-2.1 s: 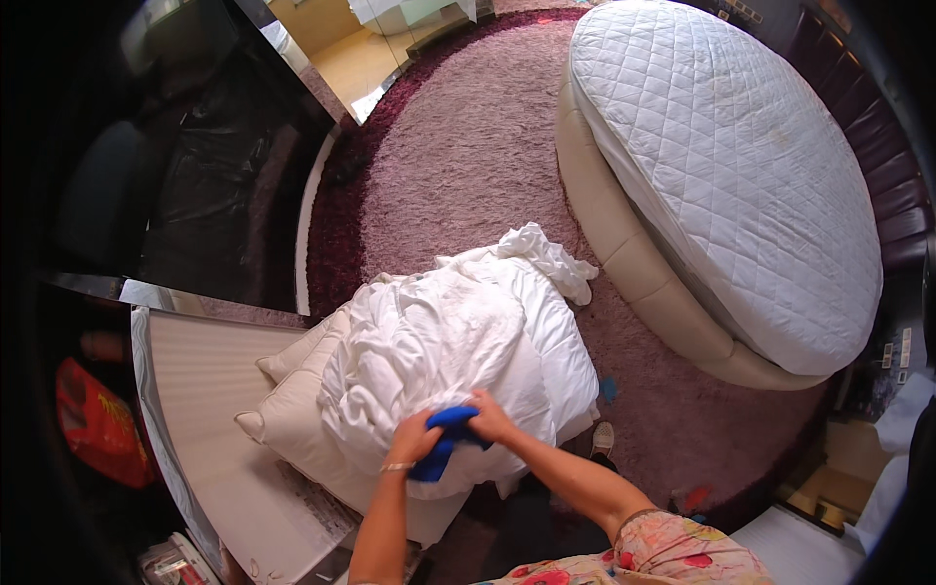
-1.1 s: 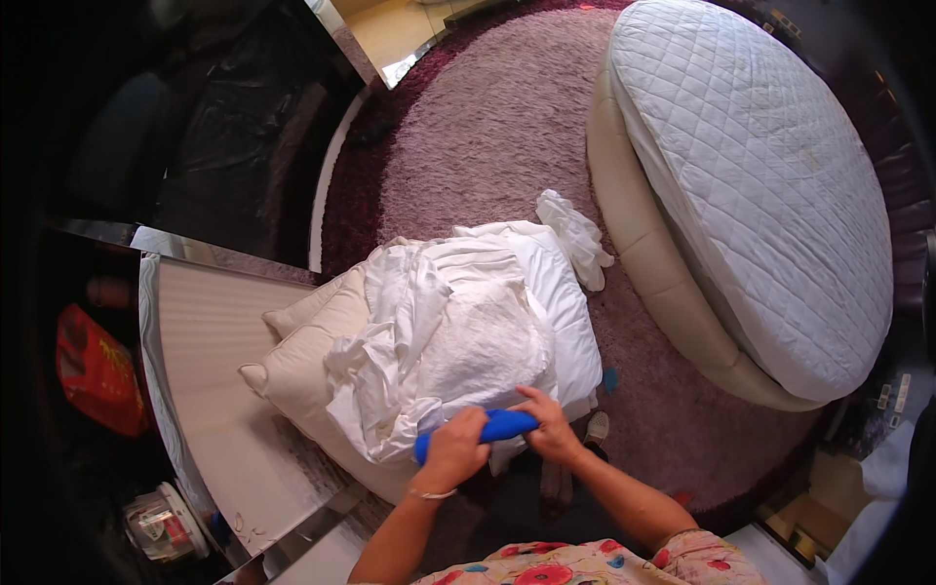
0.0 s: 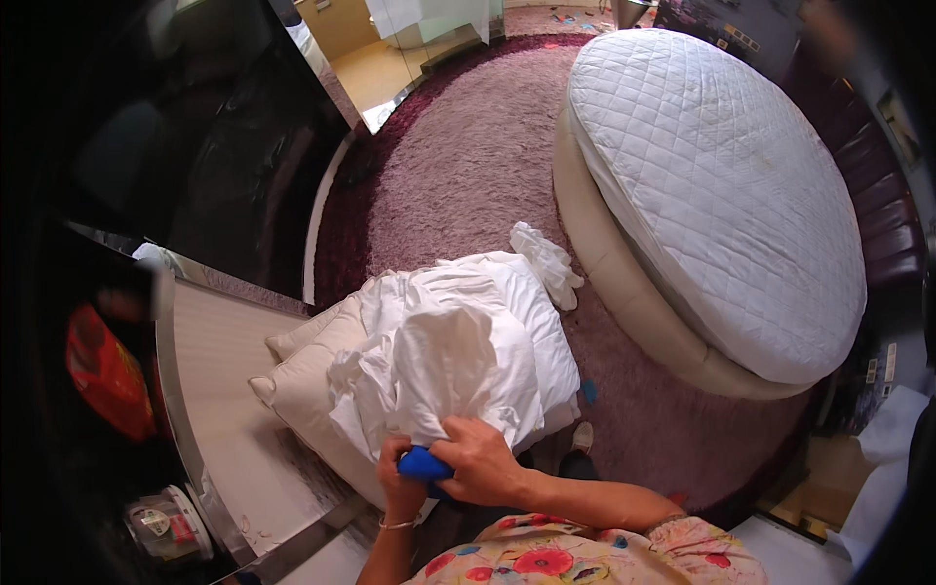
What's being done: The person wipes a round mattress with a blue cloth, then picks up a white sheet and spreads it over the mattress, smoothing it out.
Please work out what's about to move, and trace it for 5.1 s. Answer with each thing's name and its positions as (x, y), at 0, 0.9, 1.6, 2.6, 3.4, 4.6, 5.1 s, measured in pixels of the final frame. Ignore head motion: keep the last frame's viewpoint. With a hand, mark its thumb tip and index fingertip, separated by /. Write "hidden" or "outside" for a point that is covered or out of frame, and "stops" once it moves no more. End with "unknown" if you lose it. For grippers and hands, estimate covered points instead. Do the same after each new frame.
blue cloth: (421, 465) (638, 508) (766, 499) (834, 324) (788, 365) (730, 328) (778, 332)
white bed sheet: (461, 373) (657, 460) (794, 440) (812, 233) (782, 272) (748, 259) (801, 249)
left hand: (423, 454)/(409, 447) (617, 503)/(616, 497) (751, 490)/(759, 480) (832, 320)/(840, 310) (782, 365)/(782, 357) (710, 322)/(709, 315) (776, 325)/(775, 319)
right hand: (441, 472)/(440, 454) (660, 515)/(662, 501) (776, 508)/(786, 492) (841, 340)/(844, 334) (793, 368)/(791, 363) (734, 331)/(730, 326) (780, 345)/(778, 336)

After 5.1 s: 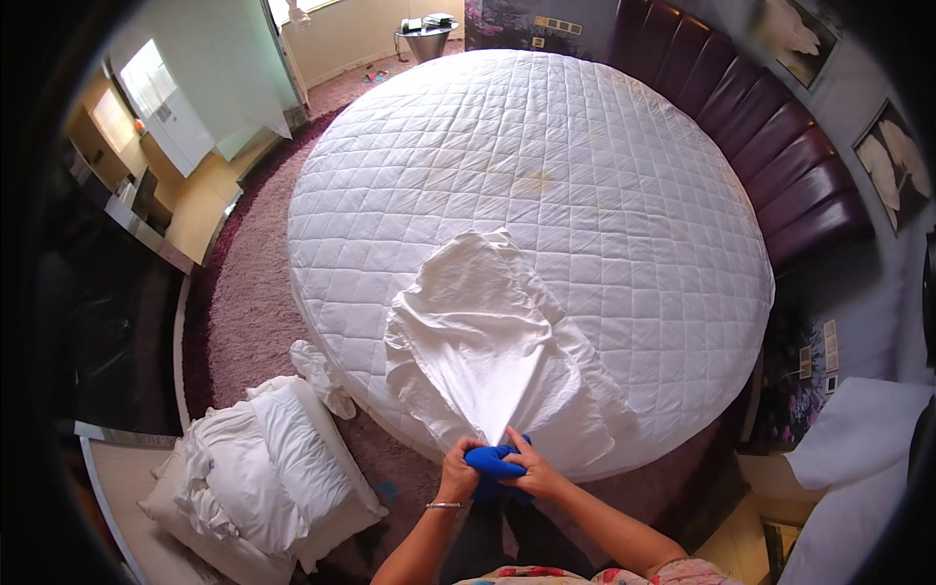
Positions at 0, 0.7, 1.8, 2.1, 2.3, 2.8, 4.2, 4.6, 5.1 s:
blue cloth: (494, 462) (541, 530) (286, 495) (254, 452) (232, 391) (224, 228) (228, 163) (240, 184) (287, 255)
white bed sheet: (490, 351) (551, 425) (288, 450) (284, 395) (284, 352) (276, 229) (269, 178) (294, 204) (290, 182)
left hand: (484, 456)/(483, 448) (525, 523)/(532, 508) (277, 490)/(268, 478) (257, 431)/(266, 427) (239, 370)/(248, 372) (227, 256)/(252, 241) (256, 188)/(269, 187) (270, 168)/(281, 170) (262, 112)/(269, 119)
right hand: (499, 480)/(499, 466) (553, 551)/(551, 536) (315, 513)/(306, 497) (266, 471)/(266, 458) (244, 413)/(243, 396) (227, 247)/(233, 229) (242, 152)/(247, 148) (250, 190)/(255, 178) (298, 272)/(307, 262)

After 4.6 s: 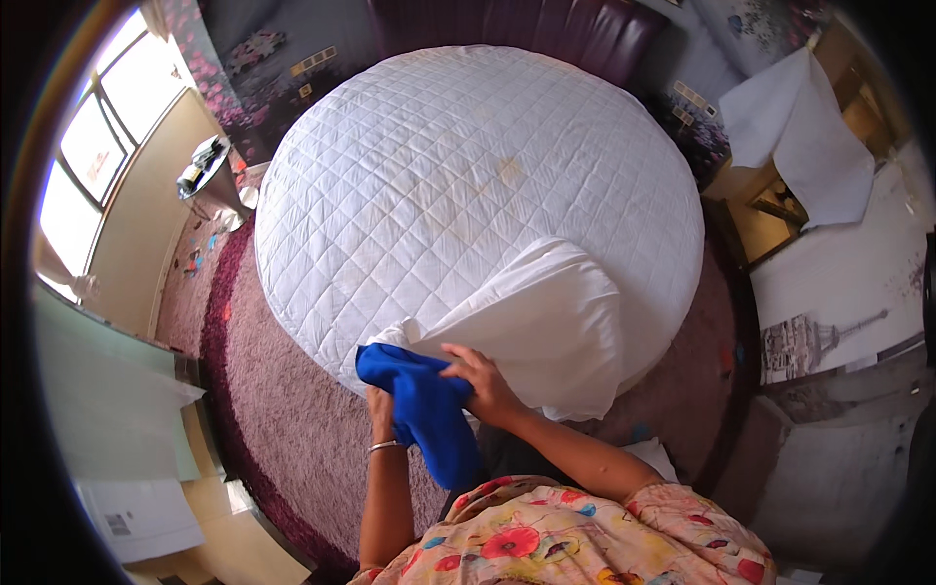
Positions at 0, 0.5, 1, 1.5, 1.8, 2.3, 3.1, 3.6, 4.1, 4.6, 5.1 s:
blue cloth: (424, 409) (500, 395) (434, 325) (354, 412) (360, 424) (364, 379) (405, 233) (400, 328) (428, 336) (415, 373) (413, 340)
white bed sheet: (529, 325) (532, 304) (423, 273) (405, 308) (404, 312) (420, 304) (438, 356) (402, 278) (390, 310) (405, 303) (420, 293)
left hand: (390, 368)/(395, 357) (385, 299)/(400, 296) (316, 315)/(312, 299) (352, 381)/(341, 363) (368, 368)/(369, 346) (345, 323)/(354, 313) (429, 353)/(432, 348) (358, 292)/(371, 280) (337, 309)/(363, 308) (317, 302)/(334, 301) (364, 331)/(369, 319)
right hand: (450, 392)/(440, 377) (531, 384)/(528, 369) (469, 316)/(460, 293) (359, 401)/(351, 386) (368, 414)/(359, 396) (390, 379)/(377, 360) (457, 189)/(442, 170) (409, 356)/(395, 332) (445, 335)/(437, 320) (448, 359)/(430, 344) (430, 314)/(419, 299)

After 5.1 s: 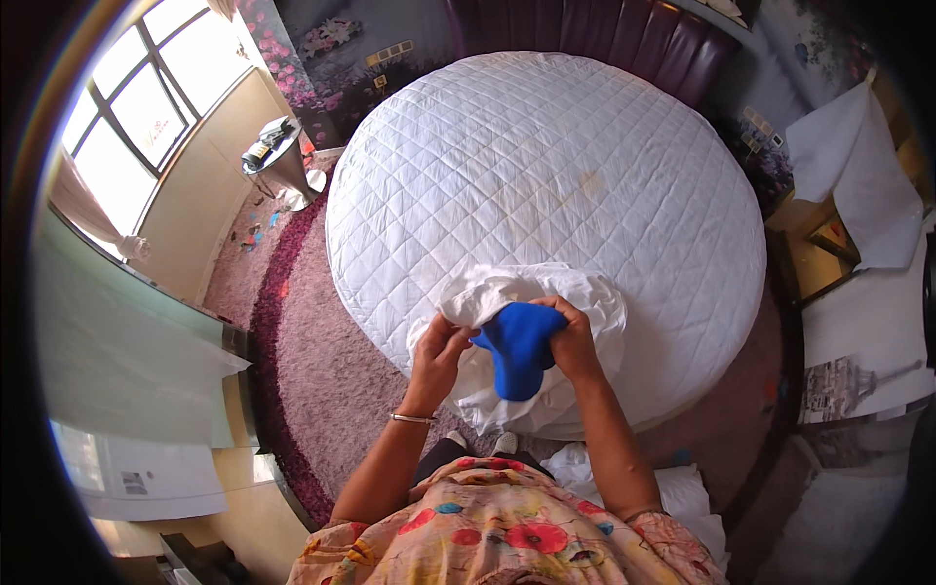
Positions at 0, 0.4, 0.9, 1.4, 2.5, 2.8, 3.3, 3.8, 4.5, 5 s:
blue cloth: (518, 345) (497, 380) (489, 419) (406, 359) (280, 272) (267, 249) (271, 193) (291, 202) (303, 197) (318, 222)
white bed sheet: (526, 300) (526, 318) (525, 320) (483, 307) (378, 252) (358, 229) (329, 186) (335, 180) (363, 208) (367, 209)
left hand: (469, 331)/(475, 319) (471, 350)/(469, 335) (509, 377)/(503, 348) (356, 288)/(362, 289) (334, 270)/(346, 249) (324, 242)/(338, 225) (294, 134)/(304, 122) (292, 136)/(304, 127) (302, 166)/(315, 154) (314, 163)/(317, 164)
right hand: (537, 321)/(528, 305) (514, 364)/(502, 344) (513, 411)/(531, 375) (429, 355)/(429, 328) (294, 270)/(292, 252) (283, 247)/(280, 230) (282, 204)/(283, 186) (299, 211)/(323, 179) (314, 193)/(321, 183) (331, 234)/(359, 214)

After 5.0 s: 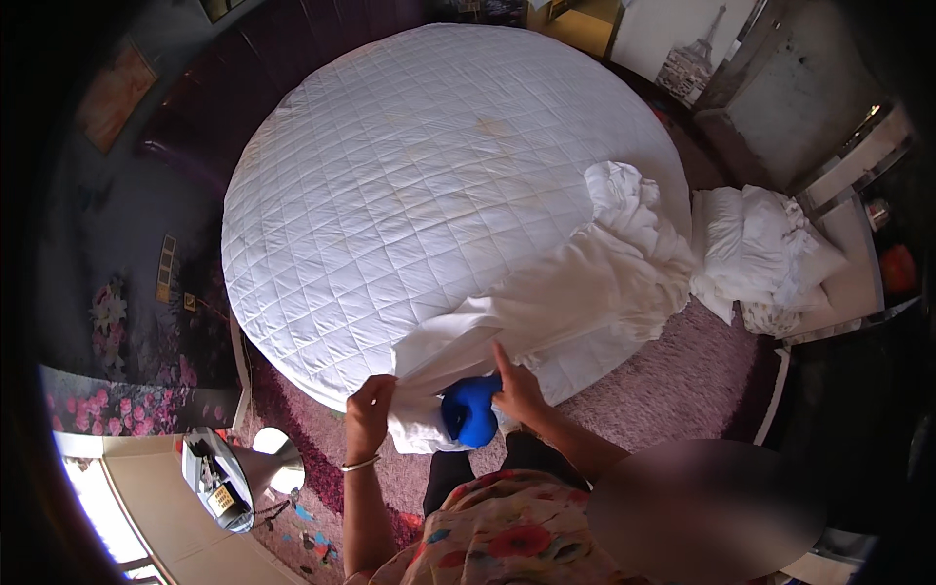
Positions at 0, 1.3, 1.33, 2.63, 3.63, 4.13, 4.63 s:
blue cloth: (471, 409) (422, 381) (435, 380) (424, 370) (362, 218) (472, 369) (398, 435)
white bed sheet: (548, 300) (481, 314) (479, 315) (490, 301) (402, 268) (417, 272) (376, 286)
left hand: (387, 386)/(389, 382) (317, 307)/(323, 301) (295, 292)/(303, 287) (319, 353)/(324, 351) (318, 296)/(303, 276) (468, 395)/(468, 382) (363, 427)/(363, 417)
right hand: (496, 392)/(497, 337) (448, 361)/(441, 321) (456, 361)/(450, 318) (453, 365)/(462, 331) (372, 210)/(362, 182) (478, 375)/(474, 363) (411, 433)/(397, 425)

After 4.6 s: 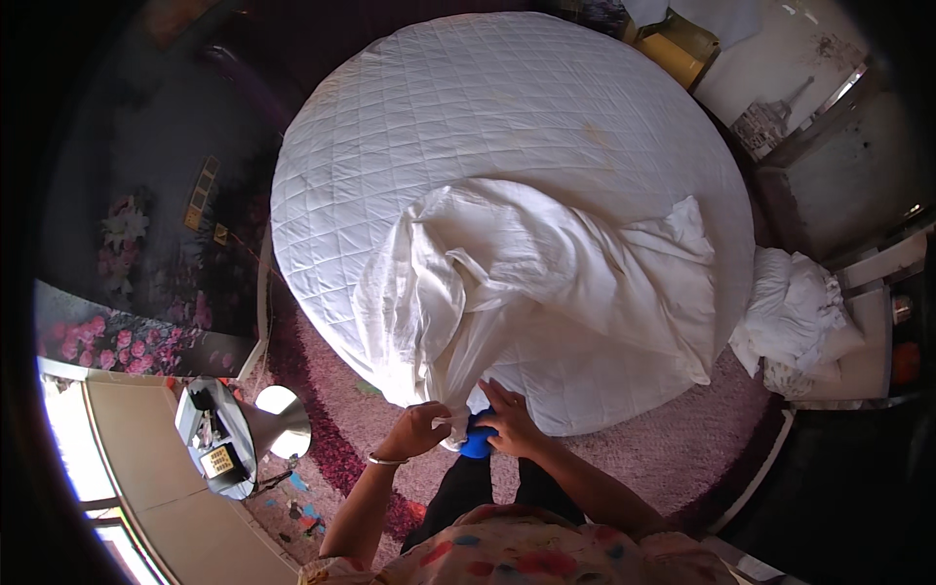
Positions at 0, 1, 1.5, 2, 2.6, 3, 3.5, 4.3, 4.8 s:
blue cloth: (477, 439) (468, 477) (572, 395) (581, 387) (604, 363) (695, 354) (746, 344) (782, 344) (810, 291)
white bed sheet: (505, 278) (550, 308) (564, 297) (553, 292) (586, 294) (622, 289) (650, 291) (683, 299) (707, 294)
left hand: (449, 429)/(449, 418) (474, 424)/(473, 418) (525, 431)/(521, 415) (548, 349)/(545, 354) (610, 316)/(619, 312) (663, 378)/(660, 371) (695, 369)/(695, 368) (780, 340)/(778, 342) (765, 299)/(762, 298)
right hand: (491, 438)/(479, 429) (502, 471)/(493, 458) (581, 403)/(577, 391) (597, 383)/(594, 372) (632, 362)/(632, 349) (705, 344)/(707, 330) (763, 322)/(762, 310) (767, 328)/(763, 322) (808, 253)/(802, 254)

